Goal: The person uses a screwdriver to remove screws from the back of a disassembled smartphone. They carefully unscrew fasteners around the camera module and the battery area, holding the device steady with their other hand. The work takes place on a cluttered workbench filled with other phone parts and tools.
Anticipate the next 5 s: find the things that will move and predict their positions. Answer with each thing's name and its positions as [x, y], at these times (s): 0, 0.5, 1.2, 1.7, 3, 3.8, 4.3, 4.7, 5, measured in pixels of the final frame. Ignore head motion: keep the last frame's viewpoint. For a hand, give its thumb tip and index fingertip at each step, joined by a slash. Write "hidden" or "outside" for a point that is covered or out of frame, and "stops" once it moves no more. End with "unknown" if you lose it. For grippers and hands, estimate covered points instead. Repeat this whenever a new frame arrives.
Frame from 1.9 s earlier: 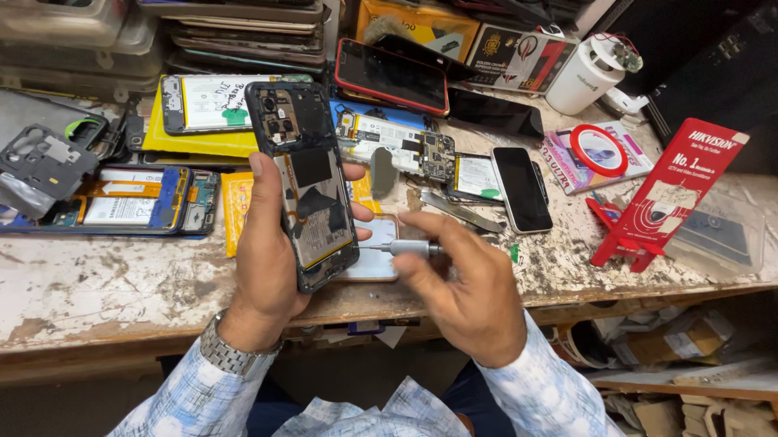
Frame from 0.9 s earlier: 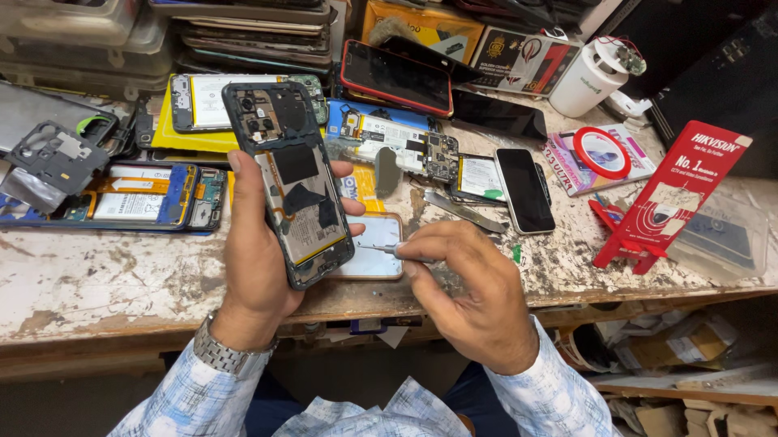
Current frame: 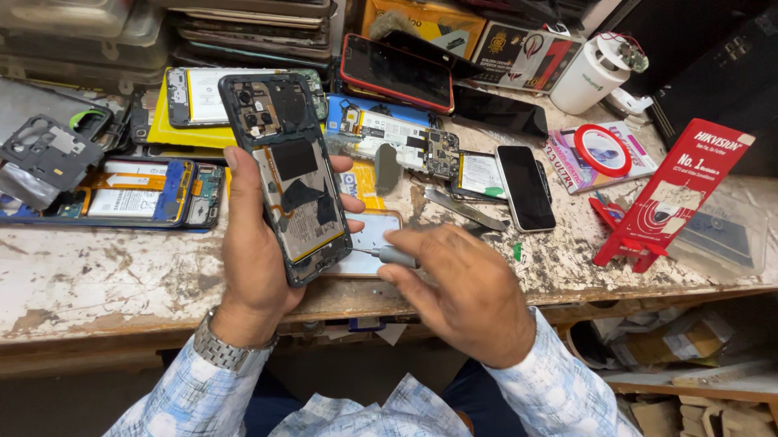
disassembled dark smartphone with exposed battery: [287, 177] [289, 180] [290, 177] [300, 173] [295, 174] [291, 177] [294, 175] [292, 174] [324, 170]
grey precision screwdriver: [406, 257] [403, 255] [406, 258] [415, 254] [411, 258] [409, 256] [412, 254] [412, 252] [434, 236]
left hand: [227, 155]/[320, 146] [229, 153]/[321, 143] [234, 153]/[323, 143] [246, 147]/[333, 139] [239, 148]/[329, 141] [228, 147]/[326, 142] [236, 149]/[327, 140] [231, 151]/[324, 142] [275, 136]/[358, 145]
right hand: [389, 276]/[398, 241] [398, 269]/[388, 241] [402, 247]/[398, 223] [413, 243]/[413, 214] [406, 274]/[399, 248] [410, 250]/[398, 225] [413, 245]/[406, 222] [400, 267]/[405, 233] [427, 245]/[431, 208]

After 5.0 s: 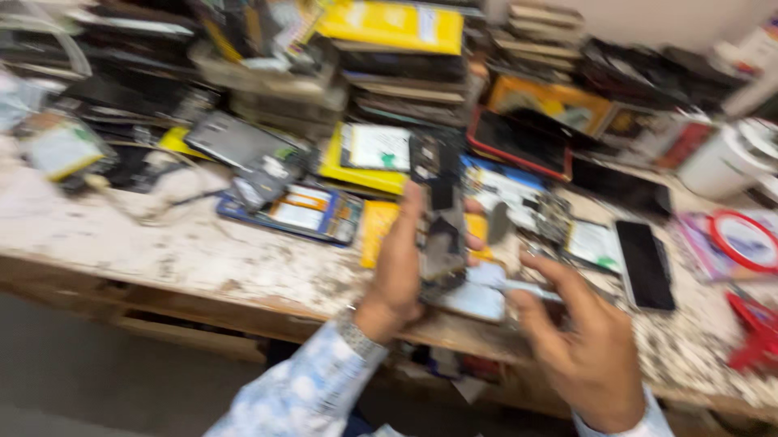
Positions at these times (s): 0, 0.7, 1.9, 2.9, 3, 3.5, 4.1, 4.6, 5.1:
disassembled dark smartphone with exposed battery: [438, 216] [396, 195] [385, 201] [385, 208] stops
grey precision screwdriver: [529, 289] [483, 265] [483, 278] [470, 299] [469, 298] [464, 299] [467, 298] stops
left hand: [406, 185]/[468, 199] [357, 164]/[422, 174] [346, 173]/[417, 183] [342, 189]/[416, 184] [346, 188]/[418, 183] [345, 189]/[415, 185] [336, 190]/[413, 184] [340, 190]/[413, 184] [345, 191]/[415, 185]
right hand: [521, 297]/[528, 263] [478, 268]/[486, 242] [489, 302]/[480, 287] [461, 304]/[466, 286] [460, 297]/[466, 283] [450, 310]/[451, 284] [458, 310]/[460, 282] [454, 295]/[452, 270] [465, 297]/[467, 269]

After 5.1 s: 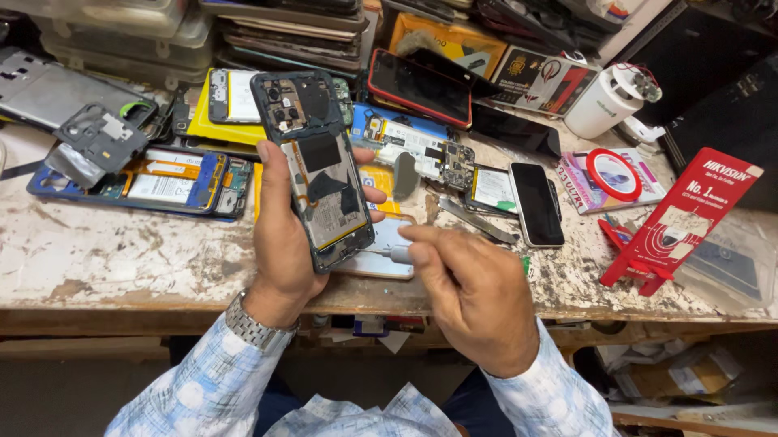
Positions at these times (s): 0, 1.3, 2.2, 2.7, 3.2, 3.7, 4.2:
disassembled dark smartphone with exposed battery: [312, 170] [320, 166] [320, 167] [343, 207] [346, 201] [327, 190] [327, 188]
grey precision screwdriver: [412, 256] [420, 248] [425, 248] [430, 240] [440, 253] [408, 281] [401, 283]
left hand: [261, 150]/[346, 140] [270, 144]/[352, 138] [269, 144]/[351, 136] [300, 174]/[370, 177] [309, 167]/[373, 181] [275, 159]/[361, 162] [277, 161]/[356, 157]
right hand: [409, 260]/[409, 230] [409, 263]/[418, 232] [426, 275]/[407, 259] [428, 250]/[429, 227] [437, 266]/[443, 244] [408, 294]/[413, 269] [395, 297]/[401, 272]

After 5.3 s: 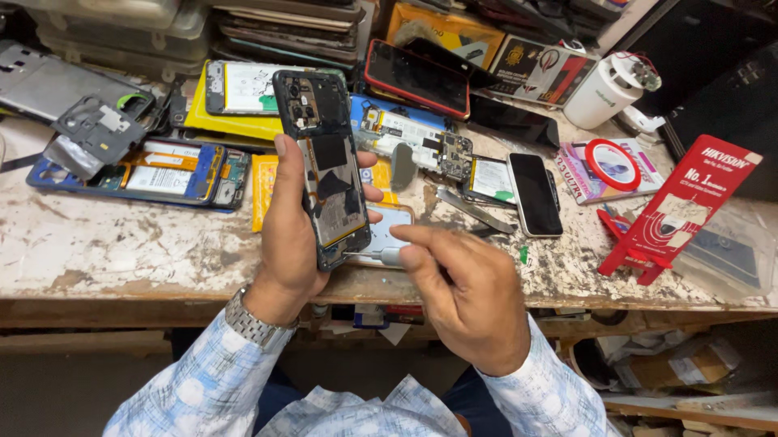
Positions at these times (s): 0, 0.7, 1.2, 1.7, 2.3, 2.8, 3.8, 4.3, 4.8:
disassembled dark smartphone with exposed battery: [322, 169] [329, 167] [325, 166] [315, 166] [351, 199] [326, 182] [323, 174] [326, 170] [333, 167]
grey precision screwdriver: [401, 257] [409, 256] [405, 255] [422, 243] [423, 234] [387, 281] [381, 266] [386, 262] [399, 254]
left hand: [278, 145]/[354, 143] [285, 139]/[358, 139] [280, 138]/[357, 138] [271, 143]/[346, 140] [326, 167]/[373, 176] [278, 149]/[359, 157] [276, 145]/[355, 152] [278, 139]/[356, 148] [288, 135]/[363, 144]
right hand: [398, 259]/[400, 229] [402, 255]/[406, 233] [403, 266]/[400, 238] [429, 269]/[417, 254] [423, 256]/[414, 239] [392, 292]/[389, 274] [381, 280]/[376, 248] [396, 273]/[387, 246] [399, 258]/[390, 218]

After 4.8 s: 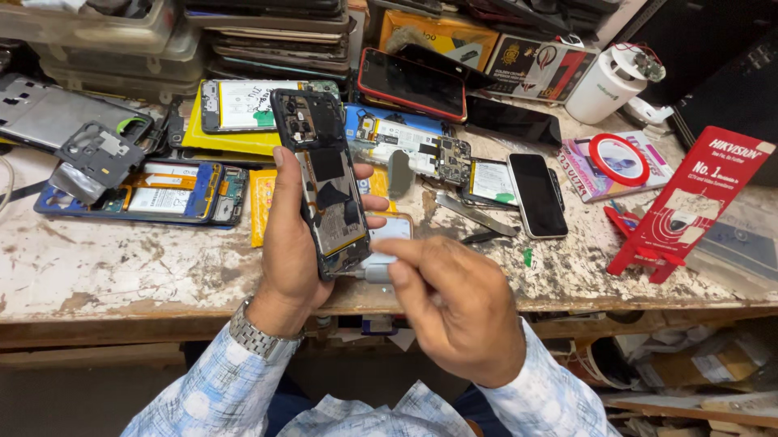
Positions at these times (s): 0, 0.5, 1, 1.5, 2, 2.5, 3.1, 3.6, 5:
disassembled dark smartphone with exposed battery: [322, 182] [327, 174] [323, 177] [308, 174] [326, 169] [327, 168] [329, 173] [265, 178] [265, 190]
grey precision screwdriver: [388, 269] [394, 264] [389, 267] [405, 252] [402, 266] [367, 271] [365, 283] [377, 242] [433, 199]
left hand: [274, 154]/[352, 158] [282, 148]/[357, 152] [278, 149]/[352, 150] [258, 151]/[335, 146] [294, 153]/[345, 146] [302, 157]/[346, 149] [305, 155]/[343, 140] [215, 168]/[289, 149] [191, 178]/[291, 147]
right hand: [389, 273]/[377, 233] [394, 270]/[391, 232] [403, 279]/[390, 267] [421, 258]/[422, 241] [376, 267]/[379, 234] [362, 280]/[355, 236] [355, 268]/[363, 225] [369, 246]/[362, 227] [418, 194]/[406, 189]

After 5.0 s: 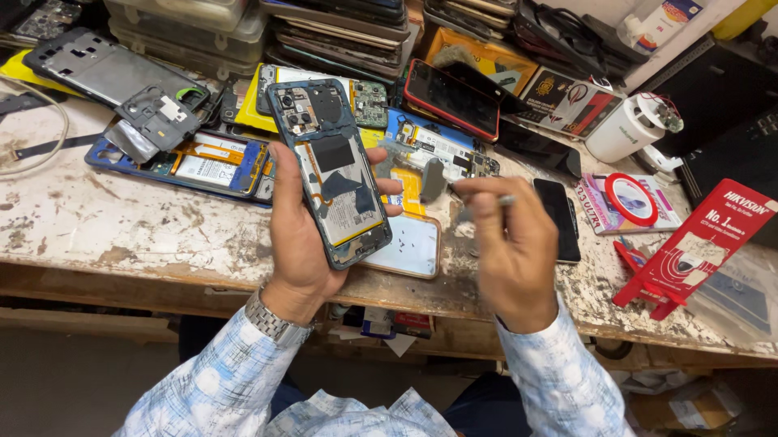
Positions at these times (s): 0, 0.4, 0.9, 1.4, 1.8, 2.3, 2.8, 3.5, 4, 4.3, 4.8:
disassembled dark smartphone with exposed battery: [331, 172] [339, 174] [342, 175] [345, 175] [345, 173] [351, 171] [354, 169] [359, 167] [357, 165] [345, 166] [364, 167]
grey precision screwdriver: [489, 204] [422, 270] [413, 267] [403, 266] [409, 270] [411, 264] [416, 258] [425, 256] [427, 252] [458, 240] [444, 252]
left hand: [269, 150]/[358, 137] [284, 155]/[367, 139] [295, 156]/[370, 140] [301, 153]/[375, 146] [301, 149]/[372, 142] [307, 143]/[380, 143] [315, 144]/[385, 145] [321, 138]/[391, 139] [318, 138]/[388, 140] [307, 139]/[377, 138] [333, 143]/[386, 145]
right hand: [476, 197]/[462, 191] [425, 277]/[447, 253] [410, 266]/[418, 253] [409, 274]/[404, 249] [412, 277]/[407, 248] [421, 250]/[416, 230] [424, 255]/[421, 223] [433, 261]/[440, 212] [441, 266]/[442, 240] [469, 258]/[476, 233] [411, 254]/[420, 222]

